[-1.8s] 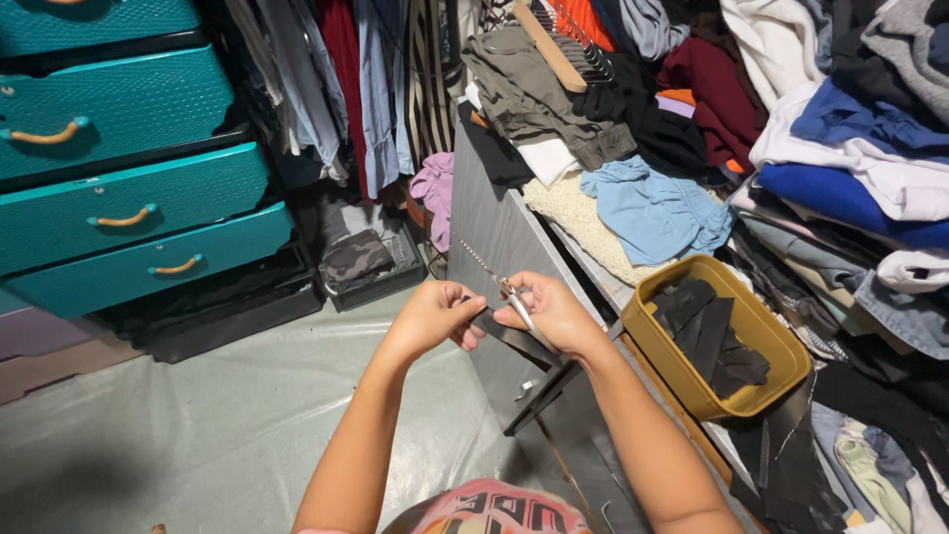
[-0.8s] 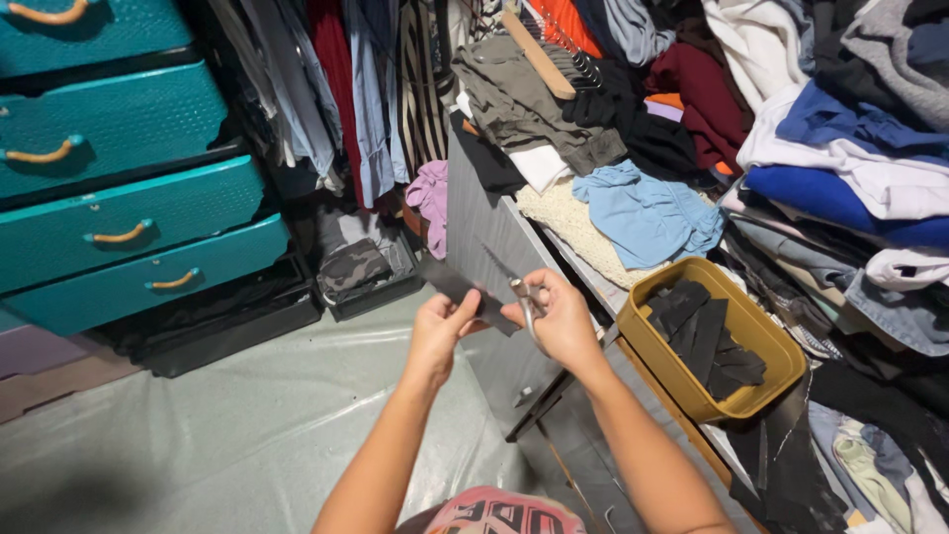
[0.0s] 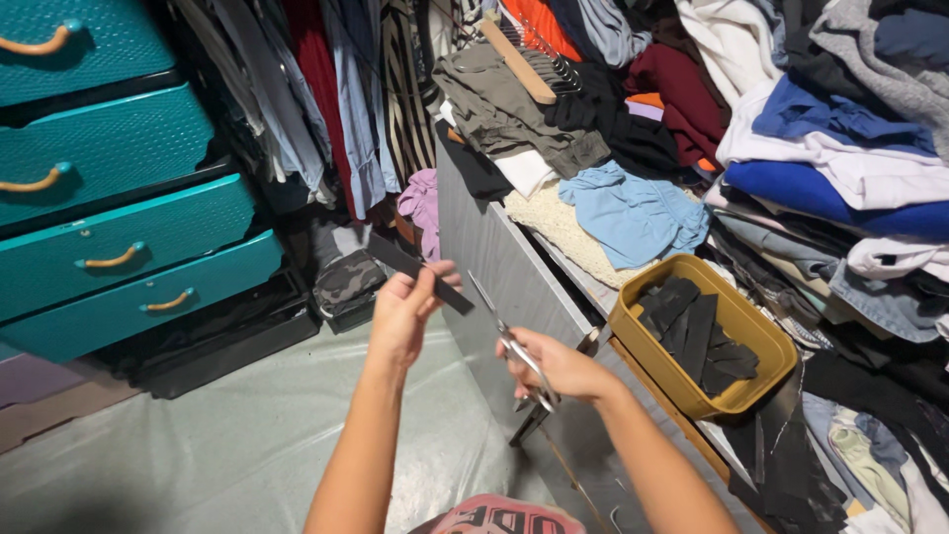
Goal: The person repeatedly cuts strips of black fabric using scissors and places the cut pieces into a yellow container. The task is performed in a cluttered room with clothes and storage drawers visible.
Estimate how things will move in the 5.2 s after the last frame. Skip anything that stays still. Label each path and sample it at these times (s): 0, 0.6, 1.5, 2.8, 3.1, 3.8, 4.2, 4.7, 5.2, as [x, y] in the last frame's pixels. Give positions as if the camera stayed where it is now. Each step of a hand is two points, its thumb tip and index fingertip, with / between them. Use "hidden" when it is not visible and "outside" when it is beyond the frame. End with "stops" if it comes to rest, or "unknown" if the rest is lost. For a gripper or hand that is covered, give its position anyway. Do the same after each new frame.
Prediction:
silver serrated scissors: [509, 340] [521, 362] [520, 353] [512, 340] [509, 331] [521, 321] [590, 309] [786, 364] [899, 451]
narrow black fabric strip: [421, 273] [413, 272] [444, 294] [470, 313] [476, 316] [487, 330] [546, 319] [721, 306] [705, 323]
left hand: [428, 272]/[445, 268] [420, 268]/[437, 269] [454, 296]/[460, 299] [486, 325]/[489, 320] [495, 330]/[497, 329] [503, 338]/[499, 335] [559, 323]/[564, 302] [703, 305]/[702, 295] [806, 449]/[818, 447]
right hand: [506, 369]/[499, 359] [529, 368]/[510, 385] [551, 357]/[507, 374] [510, 357]/[514, 347] [513, 351]/[510, 340] [526, 352]/[520, 320] [568, 341]/[592, 316] [758, 377]/[788, 377] [863, 445]/[895, 455]

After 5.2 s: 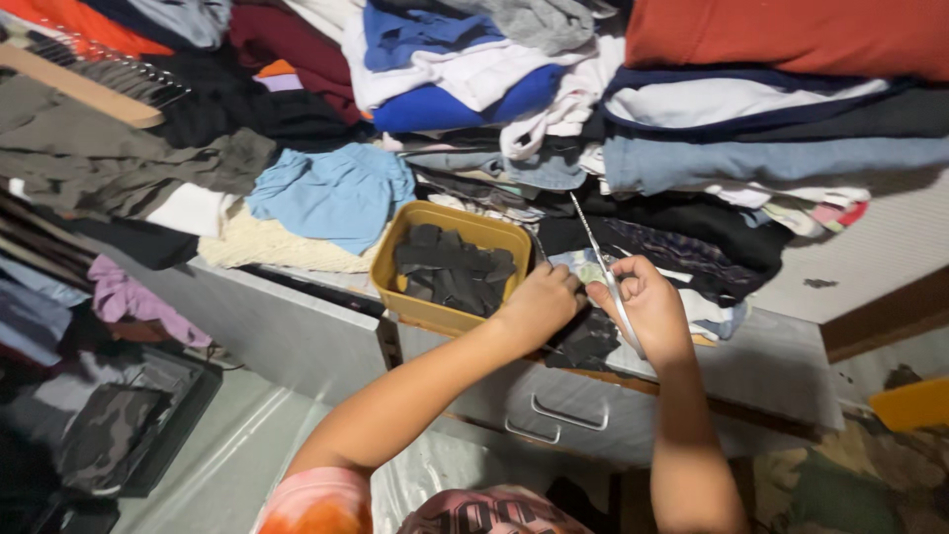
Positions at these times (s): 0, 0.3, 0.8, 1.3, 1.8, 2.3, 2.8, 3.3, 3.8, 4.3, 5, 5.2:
silver serrated scissors: [608, 276] [626, 283] [627, 288] [625, 290] [627, 296] [643, 303] [545, 342] [471, 345] [461, 350] [461, 334] [482, 311] [483, 312]
wide black fabric piece: [569, 329] [569, 329] [569, 329] [577, 324] [581, 318] [520, 203] [423, 250] [404, 294] [372, 286] [336, 259] [368, 275] [361, 271]
left hand: [567, 309]/[573, 302] [569, 322]/[582, 308] [571, 310]/[573, 293] [567, 305]/[573, 289] [564, 310]/[570, 301] [489, 205]/[480, 199] [385, 223]/[387, 216] [370, 268]/[374, 263] [327, 273]/[331, 265] [306, 281]/[300, 281] [349, 302]/[345, 293] [339, 295]/[335, 290]
right hand: [588, 288]/[609, 279] [608, 296]/[629, 288] [606, 299]/[625, 292] [603, 302]/[623, 294] [606, 310]/[626, 300] [622, 323]/[629, 297] [542, 369]/[527, 341] [472, 356]/[460, 317] [469, 343]/[434, 349] [476, 343]/[448, 350] [472, 320]/[479, 334] [487, 310]/[473, 328]

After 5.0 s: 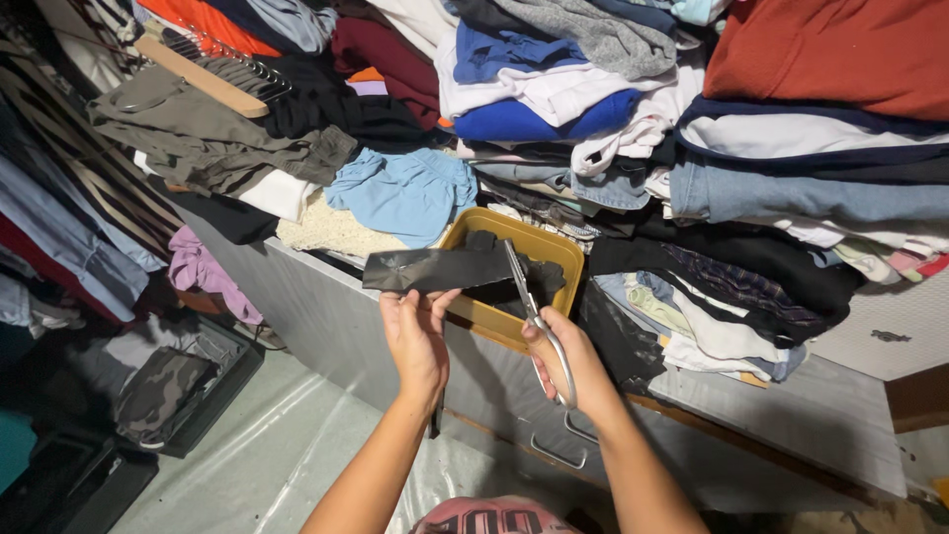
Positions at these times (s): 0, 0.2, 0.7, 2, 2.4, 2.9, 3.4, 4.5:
silver serrated scissors: [535, 319] [537, 320] [544, 301] [551, 290] [561, 295] [552, 293] stops
wide black fabric piece: [437, 268] [431, 264] [446, 257] [465, 264] [452, 263] [454, 270] [450, 263] [460, 275]
left hand: [413, 292]/[410, 283] [404, 284]/[402, 279] [422, 285]/[418, 257] [416, 287]/[419, 275] [413, 283]/[416, 270] [422, 287]/[421, 271] [421, 284]/[421, 271] [430, 289]/[432, 277]
right hand: [525, 326]/[529, 342] [543, 318]/[524, 335] [546, 321]/[540, 320] [551, 313]/[553, 307] [560, 313]/[564, 313] [551, 312]/[554, 312] [540, 322]/[550, 316] [541, 307]/[553, 316]

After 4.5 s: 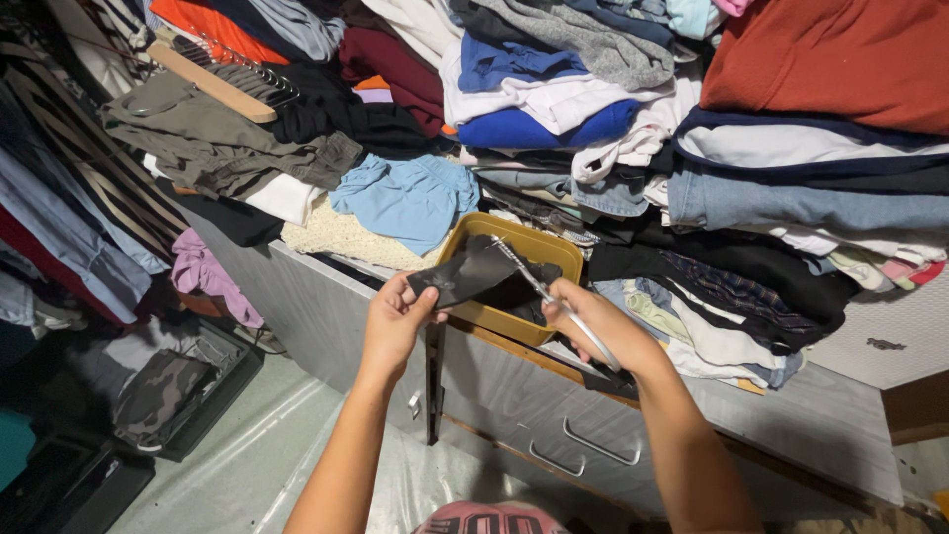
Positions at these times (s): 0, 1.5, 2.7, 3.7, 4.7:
wide black fabric piece: [461, 274] [466, 272] [468, 272] [474, 276] [486, 284]
left hand: [432, 288]/[433, 277] [444, 285]/[443, 272] [452, 285]/[451, 270] [462, 290]/[463, 275] [474, 293]/[473, 282]
right hand: [542, 306]/[553, 316] [536, 322]/[549, 316] [543, 328]/[551, 322] [541, 330]/[551, 326] [549, 330]/[557, 324]

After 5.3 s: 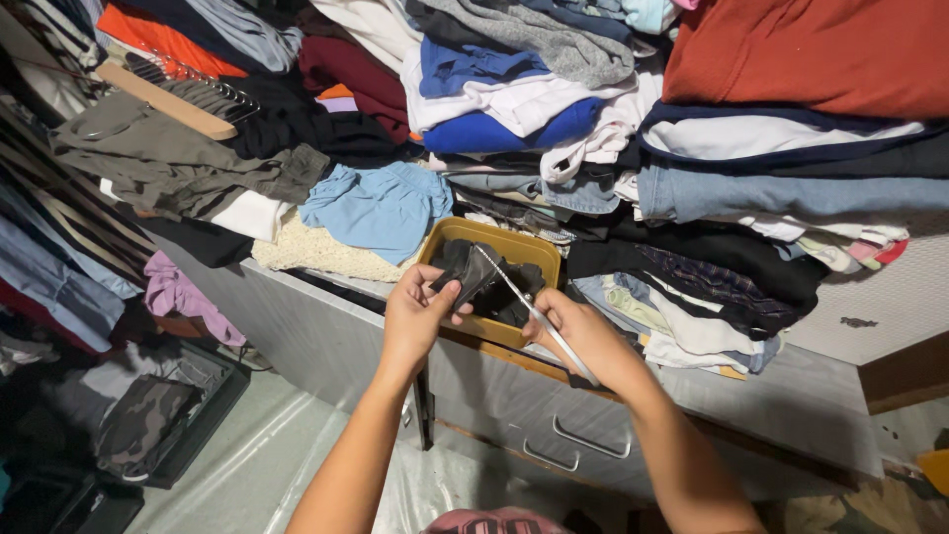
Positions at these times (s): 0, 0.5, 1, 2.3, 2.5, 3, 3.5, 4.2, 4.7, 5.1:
right hand: [522, 329]/[533, 320] [528, 331]/[543, 328] [532, 329]/[547, 333] [517, 325]/[528, 320] [530, 329]/[537, 326] [515, 323]/[532, 322] [526, 331]/[541, 323] [534, 331]/[549, 326] [525, 338]/[539, 331] [528, 339]/[552, 326]

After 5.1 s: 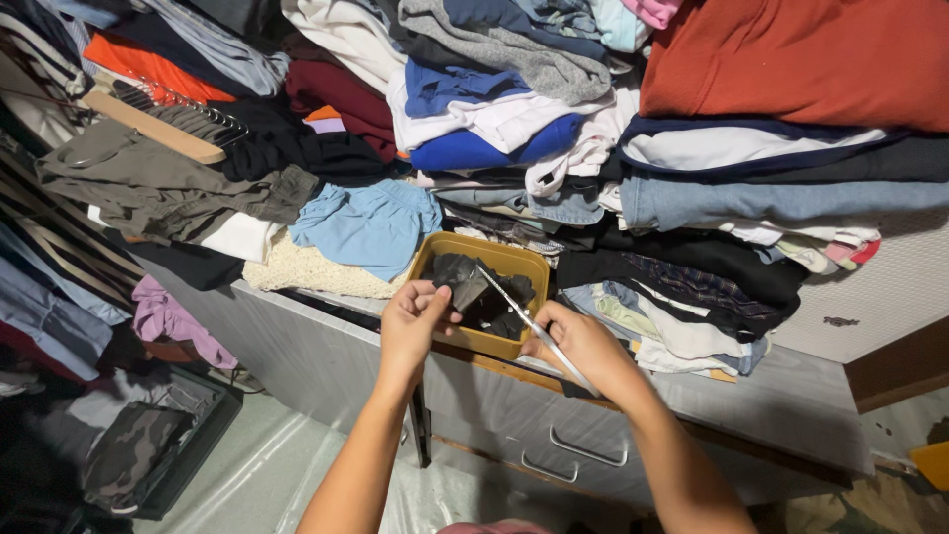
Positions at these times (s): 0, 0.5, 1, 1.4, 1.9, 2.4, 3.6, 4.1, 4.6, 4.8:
silver serrated scissors: [531, 323] [530, 327] [522, 315] [524, 325] [528, 320] [525, 324] [507, 322] [521, 323] [521, 322] [528, 319]
left hand: [446, 290]/[443, 292] [448, 293]/[441, 293] [458, 303]/[449, 298] [441, 287]/[432, 284] [446, 288]/[441, 285] [459, 300]/[452, 290] [466, 296]/[463, 302] [447, 294]/[447, 302] stops
right hand: [519, 351]/[543, 338] [521, 351]/[539, 341] [515, 338]/[527, 333] [516, 346]/[531, 328] [519, 339]/[532, 329] [515, 343]/[532, 334] [500, 329]/[501, 336] [514, 341]/[522, 339] [514, 343]/[526, 334] [522, 340]/[531, 330]

